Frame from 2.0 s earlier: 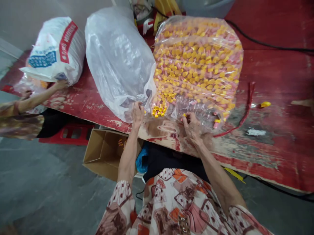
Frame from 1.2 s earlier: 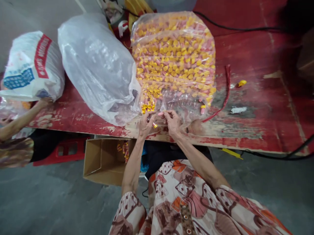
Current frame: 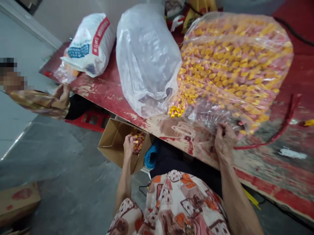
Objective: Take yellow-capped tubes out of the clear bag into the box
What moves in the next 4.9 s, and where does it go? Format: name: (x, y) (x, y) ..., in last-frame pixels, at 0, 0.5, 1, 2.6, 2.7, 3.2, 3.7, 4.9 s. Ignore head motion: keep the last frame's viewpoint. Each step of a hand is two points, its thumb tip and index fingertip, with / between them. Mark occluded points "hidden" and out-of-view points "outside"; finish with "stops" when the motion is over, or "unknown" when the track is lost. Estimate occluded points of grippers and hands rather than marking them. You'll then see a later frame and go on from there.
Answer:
translucent white plastic bag: (147, 60) (144, 66) (144, 63) (147, 58) stops
left hand: (130, 136)/(131, 134) (138, 91)/(135, 90) (131, 91)/(130, 92) (183, 123)/(182, 119) (192, 124)/(189, 120) (194, 127)/(194, 127) (189, 130)/(193, 129) (184, 116)/(181, 107)
right hand: (219, 127)/(215, 124) (217, 126)/(214, 125) (217, 127)/(214, 126) (207, 114)/(205, 111) (200, 117)/(199, 114) (216, 116)/(213, 112) (207, 124)/(204, 122) (201, 123)/(200, 124)

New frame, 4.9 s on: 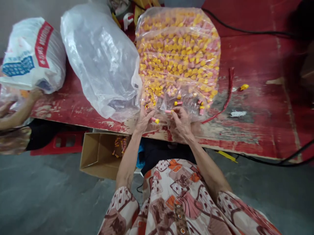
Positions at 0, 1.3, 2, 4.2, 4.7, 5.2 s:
yellow-capped pink tube: hidden hidden hidden (161, 119) (166, 124) hidden
left hand: (156, 109)/(151, 102) (160, 113)/(158, 113) (127, 109)/(127, 108) (156, 110)/(155, 110) (167, 116)/(166, 116) (171, 117)/(171, 115)
right hand: (171, 110)/(171, 112) (174, 108)/(173, 109) (165, 112)/(168, 116) (162, 114)/(163, 115) (179, 105)/(177, 101) (174, 99)/(175, 98)

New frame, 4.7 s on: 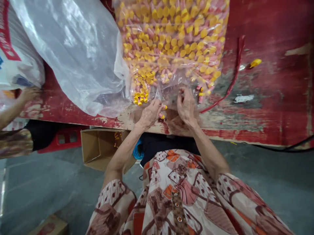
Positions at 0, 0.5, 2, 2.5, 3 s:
yellow-capped pink tube: (162, 117) hidden (157, 128) (149, 125) (149, 118)
yellow-capped pink tube: (164, 107) hidden (158, 119) (147, 116) (147, 111)
yellow-capped pink tube: hidden hidden (157, 93) (166, 99) (164, 100)
left hand: (162, 108)/(162, 108) (166, 109)/(166, 107) (154, 115)/(153, 119) (150, 115)/(146, 118) (150, 111)/(146, 113)
right hand: (175, 94)/(172, 90) (169, 87)/(170, 85) (159, 94)/(157, 94) (166, 100)/(163, 98) (164, 100)/(160, 100)

